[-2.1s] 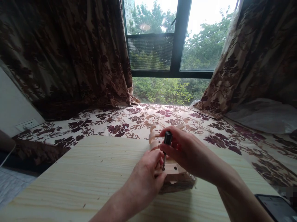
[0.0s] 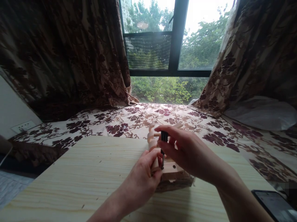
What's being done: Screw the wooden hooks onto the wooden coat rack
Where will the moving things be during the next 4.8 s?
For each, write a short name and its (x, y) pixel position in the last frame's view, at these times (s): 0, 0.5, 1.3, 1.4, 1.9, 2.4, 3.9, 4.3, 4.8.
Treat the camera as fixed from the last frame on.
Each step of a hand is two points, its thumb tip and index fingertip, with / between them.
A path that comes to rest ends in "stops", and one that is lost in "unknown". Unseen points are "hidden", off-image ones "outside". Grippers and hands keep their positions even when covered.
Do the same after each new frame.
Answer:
right hand: (161, 144)/(155, 134) (161, 145)/(154, 137) (161, 145)/(155, 139) (161, 141)/(160, 138) (161, 140)/(160, 136) (162, 141)/(157, 133) (161, 143)/(164, 146) (158, 144)/(161, 148) (159, 144)/(162, 148)

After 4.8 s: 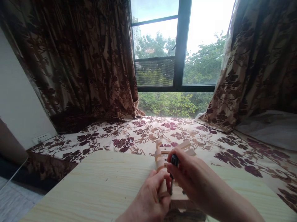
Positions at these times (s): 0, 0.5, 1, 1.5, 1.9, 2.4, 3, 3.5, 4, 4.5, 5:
right hand: (168, 166)/(171, 170) (170, 168)/(171, 171) (169, 170)/(165, 167) (167, 172)/(162, 166) (168, 169)/(163, 164) (164, 168)/(159, 160) (166, 167)/(164, 162) (169, 166)/(165, 162) (169, 166)/(169, 168) (170, 165)/(170, 165) (171, 165)/(173, 168)

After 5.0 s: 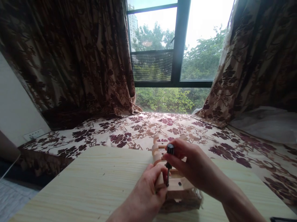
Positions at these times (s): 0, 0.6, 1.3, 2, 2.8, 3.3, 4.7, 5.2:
left hand: (167, 189)/(170, 183) (167, 188)/(170, 182) (167, 188)/(171, 182) (166, 188)/(171, 182) (167, 189)/(171, 180) (164, 191)/(168, 185) (166, 186)/(171, 179) (167, 187)/(172, 174)
right hand: (168, 158)/(170, 161) (166, 162)/(162, 157) (166, 158)/(170, 160) (167, 158)/(169, 160) (164, 164)/(159, 157) (164, 159)/(165, 158) (162, 155)/(162, 155) (163, 162)/(165, 161)

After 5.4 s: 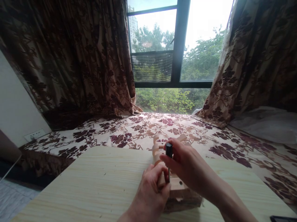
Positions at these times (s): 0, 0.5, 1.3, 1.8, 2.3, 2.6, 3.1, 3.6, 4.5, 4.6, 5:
black-handled screwdriver: (169, 159) (170, 163) (171, 161) (172, 163) (168, 164) (171, 162) (171, 164) (174, 167) (172, 165) (174, 161) (173, 162)
right hand: (164, 158)/(167, 157) (167, 162)/(165, 159) (167, 160)/(169, 161) (168, 161)/(165, 156) (167, 163)/(161, 156) (169, 159)/(167, 156) (169, 160)/(169, 160) (170, 163)/(171, 166) (168, 160)/(173, 164) (169, 155)/(175, 159) (170, 158)/(176, 162)

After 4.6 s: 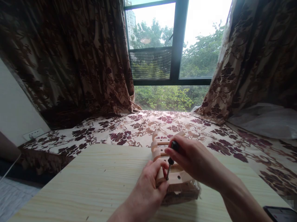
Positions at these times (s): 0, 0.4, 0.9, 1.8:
left hand: (166, 182)/(169, 173) (167, 182)/(170, 174) (167, 182)/(170, 174) (160, 186)/(157, 165)

